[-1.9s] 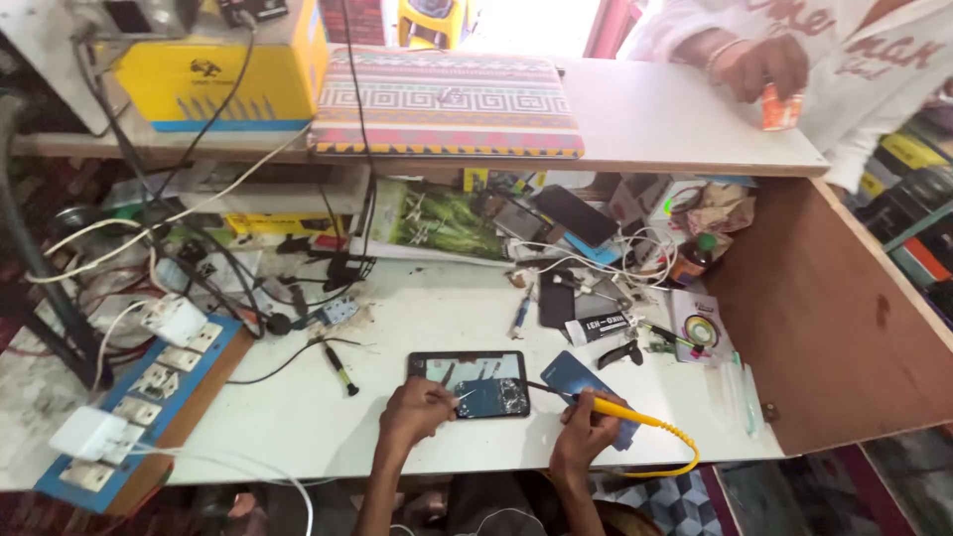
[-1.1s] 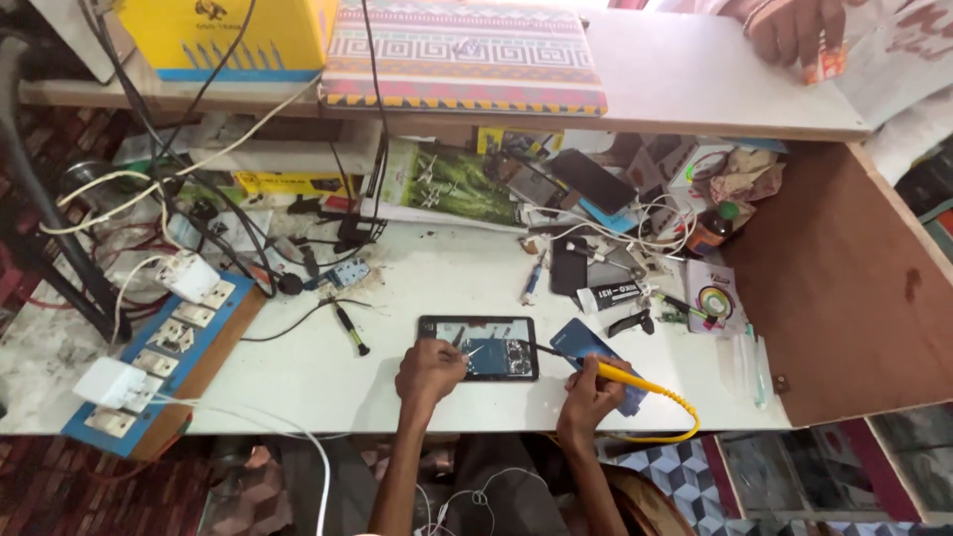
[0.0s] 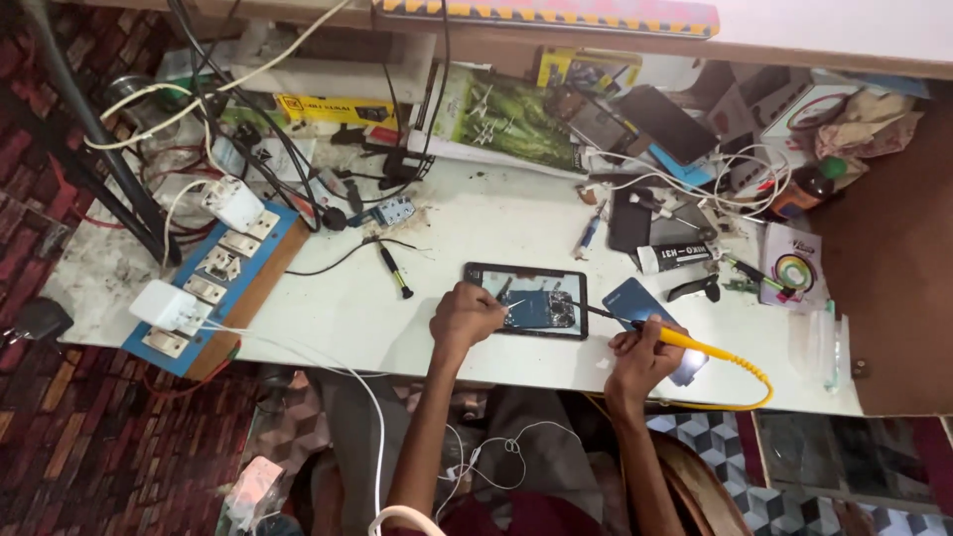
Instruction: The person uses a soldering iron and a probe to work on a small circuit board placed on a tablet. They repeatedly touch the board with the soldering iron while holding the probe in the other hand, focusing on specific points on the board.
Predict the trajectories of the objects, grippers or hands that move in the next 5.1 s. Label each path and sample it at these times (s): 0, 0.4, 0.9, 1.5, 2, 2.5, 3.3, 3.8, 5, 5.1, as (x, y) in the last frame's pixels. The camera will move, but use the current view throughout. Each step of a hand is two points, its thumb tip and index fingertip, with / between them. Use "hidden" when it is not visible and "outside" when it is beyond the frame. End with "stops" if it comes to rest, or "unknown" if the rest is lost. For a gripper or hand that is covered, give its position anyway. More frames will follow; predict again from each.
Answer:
yellow soldering iron: (669, 337) (664, 330) (666, 331) (666, 327) (667, 329) (664, 323) (638, 234) (680, 306) (663, 324) (658, 323)
right hand: (655, 316)/(652, 323) (650, 311)/(650, 321) (654, 312)/(654, 322) (653, 308)/(652, 316) (658, 312)/(653, 316) (650, 305)/(646, 311) (609, 239)/(620, 242) (664, 284)/(659, 299) (645, 304)/(646, 310) (642, 304)/(643, 315)

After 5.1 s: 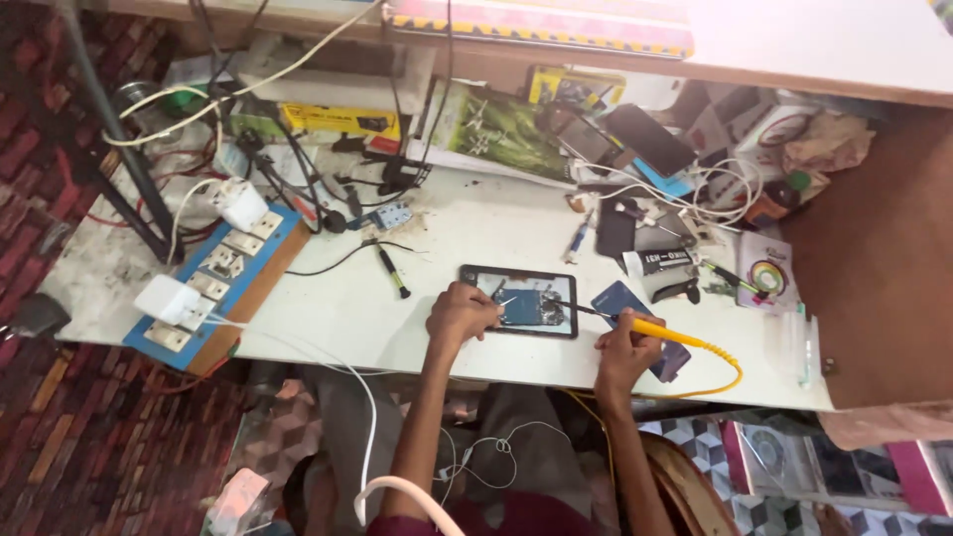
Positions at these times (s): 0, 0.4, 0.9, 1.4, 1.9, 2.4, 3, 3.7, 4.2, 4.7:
yellow soldering iron: (643, 326) (638, 331) (634, 333) (639, 331) (646, 333) (663, 337) (618, 322) (611, 319) (611, 318) (621, 318)
right hand: (628, 308)/(629, 319) (625, 313)/(626, 321) (618, 316)/(621, 322) (624, 317)/(629, 321) (630, 316)/(632, 323) (653, 317)/(645, 326) (599, 313)/(597, 316) (593, 313)/(592, 311) (592, 311)/(591, 311) (602, 309)/(600, 313)

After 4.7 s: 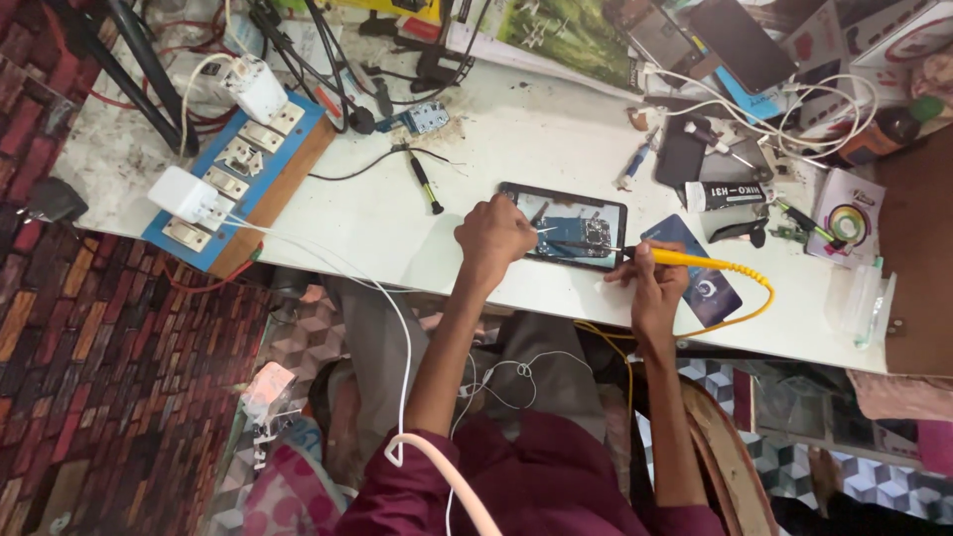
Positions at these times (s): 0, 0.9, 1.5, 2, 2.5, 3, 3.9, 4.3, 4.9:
yellow soldering iron: (664, 256) (666, 251) (648, 234) (656, 218) (721, 264) (704, 273) (692, 269) (700, 274) (698, 277)
right hand: (645, 244)/(641, 248) (647, 241)/(648, 243) (620, 222)/(637, 233) (631, 207)/(636, 221) (713, 243)/(698, 254) (694, 252)/(692, 262) (679, 248)/(681, 258) (689, 254)/(683, 260) (691, 258)/(682, 260)

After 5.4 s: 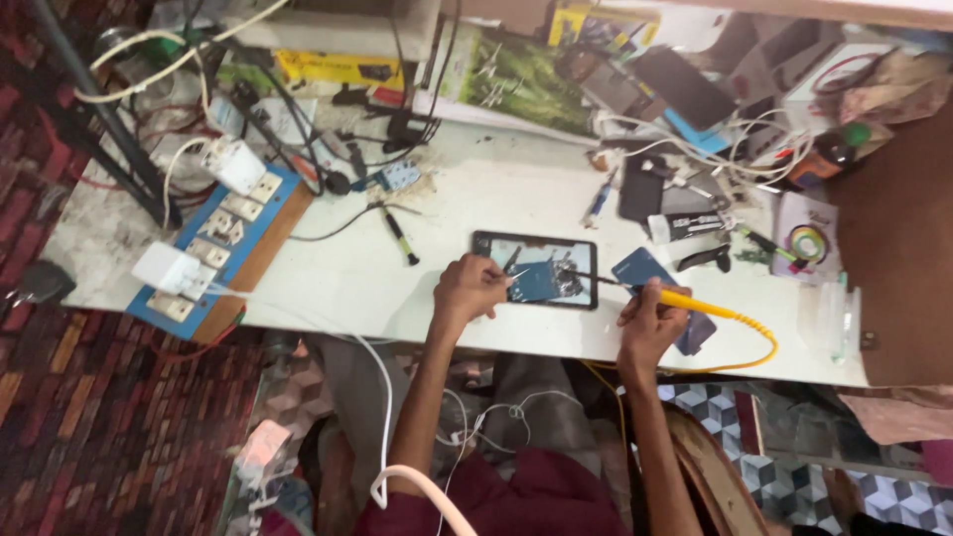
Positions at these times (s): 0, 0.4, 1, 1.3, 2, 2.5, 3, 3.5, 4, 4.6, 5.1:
yellow soldering iron: (670, 298) (677, 301) (642, 296) (632, 289) (634, 286) (637, 285) (638, 284) (640, 285) (640, 284) (634, 283) (613, 274)
right hand: (655, 279)/(650, 291) (665, 282)/(657, 291) (623, 281)/(623, 291) (613, 277)/(612, 284) (617, 271)/(616, 278) (618, 272)/(617, 281) (619, 271)/(617, 283) (623, 269)/(620, 282) (622, 270)/(618, 281) (613, 270)/(617, 279) (587, 259)/(596, 267)

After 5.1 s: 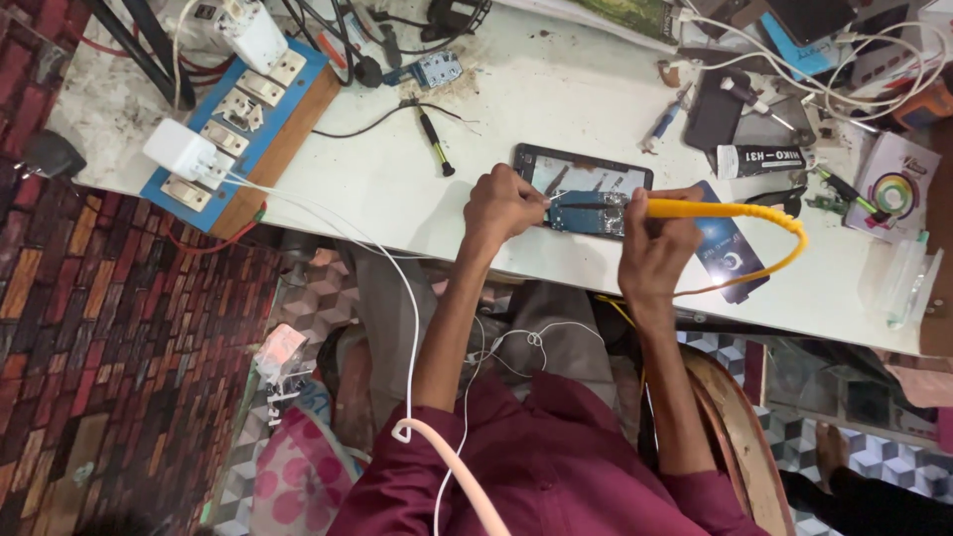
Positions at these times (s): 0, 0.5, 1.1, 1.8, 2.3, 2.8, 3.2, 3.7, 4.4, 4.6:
yellow soldering iron: (664, 208) (655, 207) (689, 239) (685, 239) (685, 240) (689, 245) (689, 244) (692, 247) (668, 206) (661, 203)
right hand: (638, 189)/(646, 199) (630, 188)/(640, 199) (673, 218)/(663, 230) (669, 217)/(658, 230) (669, 218)/(661, 235) (674, 225)/(667, 236) (674, 226)/(666, 238) (678, 225)/(671, 242) (638, 187)/(647, 206) (633, 194)/(641, 201)

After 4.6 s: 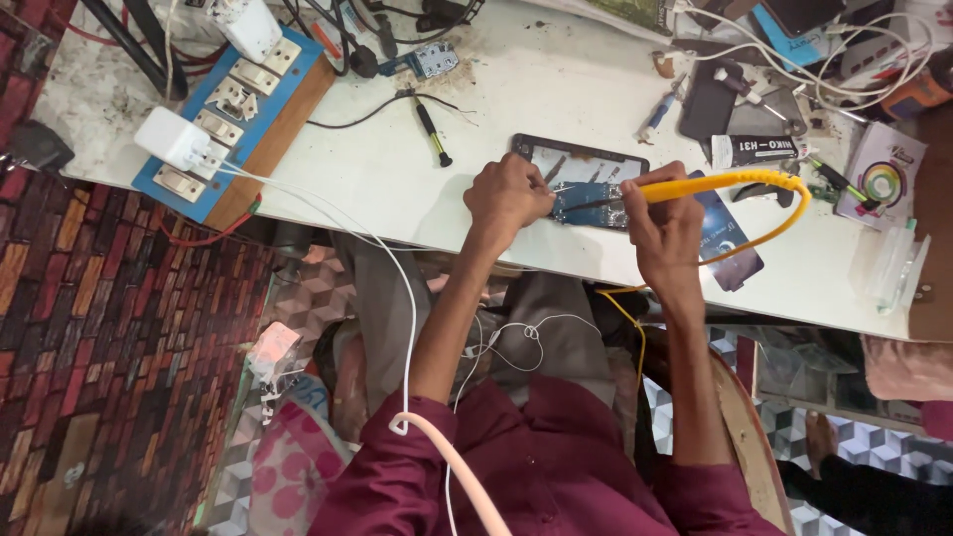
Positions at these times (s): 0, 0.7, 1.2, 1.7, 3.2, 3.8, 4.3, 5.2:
yellow soldering iron: (657, 192) (658, 201) (649, 191) (647, 197) hidden (846, 243) (702, 214) (679, 215)
thin silver probe: (561, 191) (556, 189) (553, 189) (551, 191) (541, 193) (542, 189) (537, 194) (555, 187)
left hand: (549, 200)/(542, 196) (544, 194)/(537, 190) (541, 198)/(531, 193) (542, 199)/(533, 195) (536, 202)/(525, 199) (535, 199)/(525, 197) (532, 201)/(523, 200) (547, 191)/(538, 199)
right hand: (628, 184)/(636, 191) (628, 186)/(639, 197) (621, 178)/(631, 194) (622, 184)/(627, 199) outside (875, 261)/(837, 283) (689, 212)/(682, 204) (660, 204)/(648, 202)

